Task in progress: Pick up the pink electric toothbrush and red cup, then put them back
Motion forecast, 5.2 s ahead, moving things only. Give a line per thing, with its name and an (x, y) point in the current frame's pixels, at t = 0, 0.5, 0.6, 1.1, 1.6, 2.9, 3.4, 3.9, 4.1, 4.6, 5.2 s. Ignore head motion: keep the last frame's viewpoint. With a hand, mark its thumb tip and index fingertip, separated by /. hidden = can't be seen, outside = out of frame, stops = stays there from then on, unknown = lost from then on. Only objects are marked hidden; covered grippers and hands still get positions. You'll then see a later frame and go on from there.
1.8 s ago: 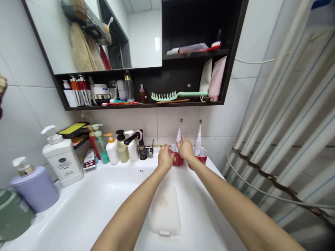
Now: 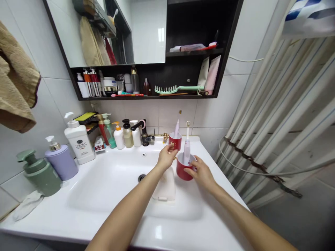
red cup with gold handle: (185, 168) (165, 173) (165, 172) (166, 170) stops
pink electric toothbrush with cartoon print: (187, 151) (154, 156) (151, 157) (160, 178) (157, 180) (164, 171) (168, 166) (167, 166) (160, 176) (159, 177) (162, 176)
toothbrush head with tan bristles: (188, 128) (140, 130) (137, 131) (146, 145) (141, 153) hidden hidden (159, 144) stops
toothbrush head with yellow bristles: hidden hidden hidden hidden (155, 144) (155, 144) (152, 144) (147, 145) (145, 145) (144, 147) (148, 146)
left hand: (177, 151)/(175, 147) (151, 146)/(149, 144) (147, 144)/(145, 144) (153, 158)/(155, 160) (147, 158)/(148, 159) (157, 148)/(155, 150) (163, 145)/(161, 144) unknown
right hand: (187, 168)/(187, 168) (165, 176)/(165, 177) (163, 174)/(165, 176) (161, 178)/(159, 179) (157, 182)/(158, 188) (165, 174)/(164, 180) (167, 169)/(164, 172) (167, 171)/(166, 175) (161, 179)/(162, 187) stops

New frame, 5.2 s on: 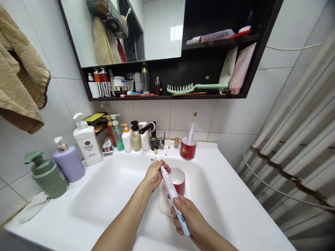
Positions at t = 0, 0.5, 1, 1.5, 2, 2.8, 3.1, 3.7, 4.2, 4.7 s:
red cup with gold handle: (177, 181) (177, 181) (176, 186) (178, 188) (212, 176) (211, 156) stops
red cup with gold handle: (188, 149) (188, 149) (188, 149) (188, 149) (188, 149) (190, 149) (185, 164) (180, 192) (182, 195) (180, 186)
pink electric toothbrush with cartoon print: (173, 193) (173, 193) (180, 157) (176, 168) (211, 154) (214, 139) stops
pink and blue electric toothbrush: (191, 135) (191, 135) (191, 135) (191, 135) (191, 135) (192, 135) (189, 149) (178, 167) (175, 173) (178, 183)
toothbrush head with yellow bristles: (157, 154) (158, 152) (181, 125) (177, 143) (214, 126) (217, 120) stops
left hand: (164, 161)/(164, 163) (167, 160)/(166, 163) (171, 176)/(172, 172) (174, 189)/(178, 189) (211, 176)/(213, 175) (190, 150)/(189, 147) (188, 167)/(186, 165) (184, 193)/(181, 190) (181, 195)/(185, 191) (167, 163)/(169, 160)
right hand: (174, 196)/(174, 206) (173, 197)/(174, 206) (176, 157)/(176, 157) (173, 167)/(175, 175) (209, 153)/(210, 162) (214, 138)/(212, 138) (195, 155)/(199, 150) (179, 174)/(180, 171) (174, 173)/(177, 172) (174, 178)/(173, 174)

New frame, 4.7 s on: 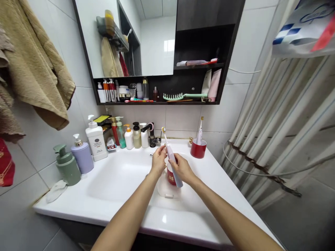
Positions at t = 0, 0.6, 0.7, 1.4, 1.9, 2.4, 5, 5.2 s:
pink and blue electric toothbrush: (173, 164) (165, 168) (165, 167) (165, 172) (165, 176) (166, 175) (178, 168) (176, 175)
left hand: (166, 149)/(167, 148) (159, 151)/(161, 153) (159, 152)/(160, 153) (157, 153)/(157, 154) (155, 153)/(156, 154) (156, 153)/(157, 153) (169, 150)/(174, 148) (163, 150)/(166, 148)
right hand: (170, 159)/(169, 157) (166, 176)/(164, 179) (167, 174)/(164, 177) (167, 178)/(163, 177) (167, 176)/(165, 181) (169, 178)/(166, 182) (187, 176)/(182, 176) (181, 182)/(176, 180)

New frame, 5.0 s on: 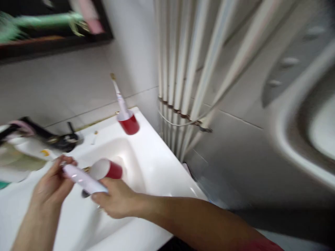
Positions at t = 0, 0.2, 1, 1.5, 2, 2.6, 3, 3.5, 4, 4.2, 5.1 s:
red cup with gold handle: (107, 172) (107, 172) (107, 172) (107, 172) (107, 172) (107, 177) (102, 149) (105, 131) (100, 131) stops
pink and blue electric toothbrush: (88, 183) (89, 196) (72, 201) (73, 200) (64, 211) (86, 161) (93, 132) (95, 112) (80, 115) stops
left hand: (61, 162)/(65, 157) (48, 169)/(45, 168) (34, 172)/(37, 175) (40, 170)/(46, 172) (40, 171)/(47, 174) (93, 192)/(95, 185) (91, 157)/(92, 151) (98, 132)/(98, 127) (7, 121)/outside outside (67, 151)/(79, 160)
right hand: (90, 199)/(91, 195) (91, 206)/(85, 206) (60, 218)/(71, 205) (60, 216)/(71, 205) (52, 216)/(57, 221) (75, 161)/(82, 164) (85, 135)/(91, 138) (91, 117)/(95, 115) (31, 116)/(40, 77) outside/(10, 87) (118, 130)/(121, 129)

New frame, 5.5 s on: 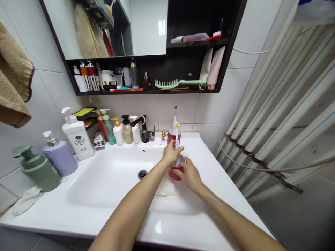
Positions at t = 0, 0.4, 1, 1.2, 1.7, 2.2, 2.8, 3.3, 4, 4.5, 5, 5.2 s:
red cup with gold handle: (176, 169) (165, 168) (168, 166) stops
pink electric toothbrush with cartoon print: (177, 149) (156, 151) (164, 170) (163, 171) (161, 172) (165, 171) (170, 164) (166, 169) (165, 171) (166, 171) (166, 172) (164, 170)
toothbrush head with tan bristles: (162, 139) (162, 139) (162, 139) (162, 139) (162, 139) (162, 139) (157, 139) (153, 139) (150, 140) (154, 141) (154, 140) (154, 136)
toothbrush head with yellow bristles: (177, 128) (145, 123) (151, 136) (147, 142) (146, 144) (151, 142) (155, 140) (158, 139) stops
left hand: (182, 148)/(178, 142) (155, 140)/(153, 137) (157, 148)/(158, 149) (154, 149)/(155, 150) (152, 150)/(153, 151) (154, 148)/(155, 149) (162, 142)/(160, 141) (154, 146)/(155, 147) (157, 148)/(156, 149) (159, 148)/(160, 150) (160, 147)/(160, 149) (161, 145)/(162, 148)
right hand: (176, 170)/(176, 168) (165, 171)/(164, 170) (165, 171)/(162, 170) (164, 174)/(162, 176) (161, 177)/(163, 181) (166, 177)/(167, 182) (170, 172)/(167, 171) (167, 176)/(166, 180) (165, 176)/(165, 180) (166, 174)/(166, 179) (166, 173)/(163, 177) (164, 170)/(162, 175)

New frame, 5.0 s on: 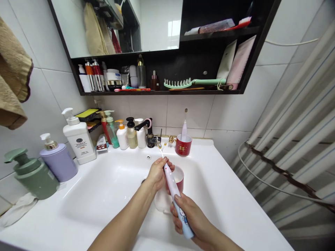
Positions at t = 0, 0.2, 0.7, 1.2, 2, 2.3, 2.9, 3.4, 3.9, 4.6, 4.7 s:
red cup with gold handle: (177, 179) (177, 179) (177, 185) (184, 188) (206, 151) stops
red cup with gold handle: (183, 146) (183, 146) (183, 146) (183, 146) (183, 146) (185, 145) (178, 183) (176, 188) (175, 181) stops
pink electric toothbrush with cartoon print: (175, 193) (173, 191) (178, 159) (183, 164) (208, 134) (208, 134) (204, 135) stops
pink and blue electric toothbrush: (184, 132) (184, 132) (184, 132) (184, 132) (184, 132) (185, 131) (176, 161) (179, 162) (178, 193) (171, 191) (170, 191)
toothbrush head with tan bristles: (161, 149) (161, 146) (181, 127) (185, 139) (212, 115) (210, 115) (204, 115) stops
left hand: (167, 158)/(167, 161) (169, 156)/(170, 159) (173, 182)/(177, 178) (182, 186)/(186, 187) (202, 148)/(206, 146) (186, 147)/(184, 142) (174, 184)/(176, 183) (171, 189)/(171, 181) (166, 162)/(168, 164) (157, 161)/(158, 163) (156, 161)/(158, 162)
right hand: (175, 194)/(170, 197) (172, 190)/(169, 196) (175, 155)/(175, 155) (181, 164)/(181, 171) (206, 137)/(205, 138) (211, 133)/(210, 132) (175, 164)/(175, 163) (178, 159)/(178, 159) (174, 187)/(171, 192) (168, 189)/(168, 196) (168, 190)/(167, 194)

